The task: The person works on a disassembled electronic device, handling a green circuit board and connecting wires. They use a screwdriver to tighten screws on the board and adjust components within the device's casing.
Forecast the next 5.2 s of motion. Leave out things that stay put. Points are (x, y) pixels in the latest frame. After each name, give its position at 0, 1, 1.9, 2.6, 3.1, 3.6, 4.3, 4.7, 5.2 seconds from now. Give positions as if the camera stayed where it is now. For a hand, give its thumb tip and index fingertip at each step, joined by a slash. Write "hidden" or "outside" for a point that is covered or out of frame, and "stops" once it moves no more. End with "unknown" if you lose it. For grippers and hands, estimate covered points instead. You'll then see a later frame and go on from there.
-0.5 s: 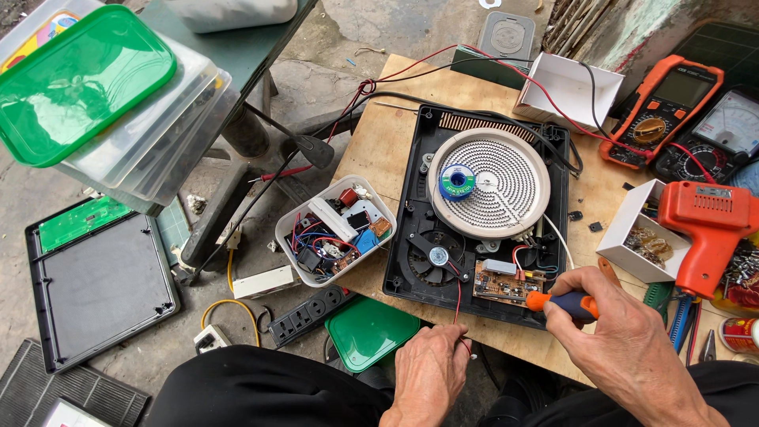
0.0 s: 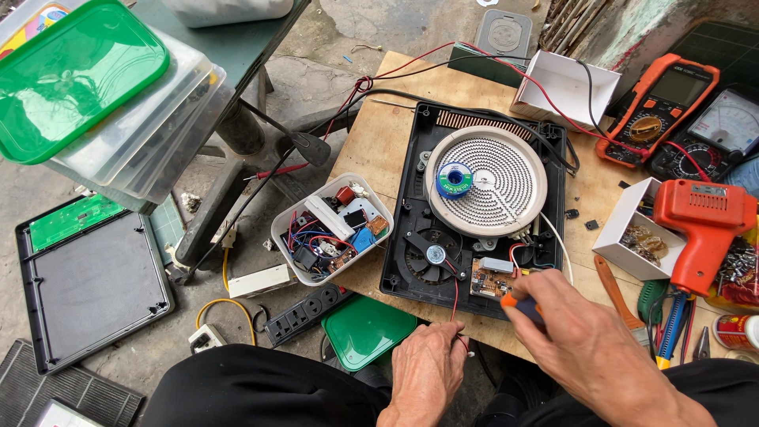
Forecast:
orange and blue screwdriver: (512, 302) (511, 287) (508, 285) (525, 285) (520, 287) (508, 286) (613, 271) (592, 282) (592, 283)
red and black fan wire with white connector: (455, 307) (456, 306) (457, 307) (458, 308) (458, 308) (467, 315) (480, 299) (488, 301) (485, 307)
left hand: (465, 342)/(461, 329) (463, 337)/(459, 320) (465, 339)/(462, 321) (468, 340)/(464, 322) (470, 340)/(465, 322) (466, 343)/(483, 332) (495, 312)/(489, 295) (504, 313)/(496, 303) (505, 323)/(496, 313)
right hand: (508, 312)/(519, 298) (519, 295)/(518, 279) (506, 289)/(519, 277) (513, 291)/(528, 269) (515, 292)/(528, 274) (510, 299)/(523, 281) (618, 296)/(626, 287) (606, 303)/(604, 296) (538, 337)/(524, 330)

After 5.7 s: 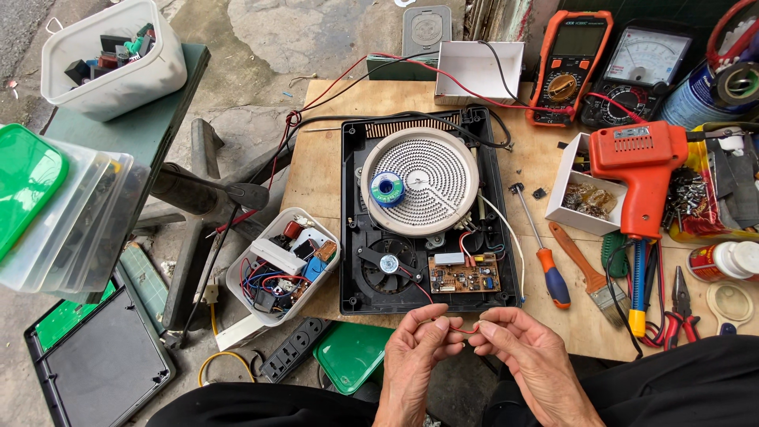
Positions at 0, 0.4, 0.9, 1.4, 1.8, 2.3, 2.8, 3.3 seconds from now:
red and black fan wire with white connector: (444, 320) (455, 305) (438, 303) (436, 279) (413, 271) stops
left hand: (445, 319)/(447, 309) (427, 325)/(412, 307) (452, 326)/(453, 325) (458, 290)/(456, 298) (461, 282)/(461, 281) stops
right hand: (486, 328)/(482, 321) (487, 325)/(484, 317) (469, 327)/(458, 320) (526, 305)/(519, 298) (528, 309)/(524, 298) (517, 311)/(515, 298) (512, 308)/(512, 297) (512, 307)/(511, 295)

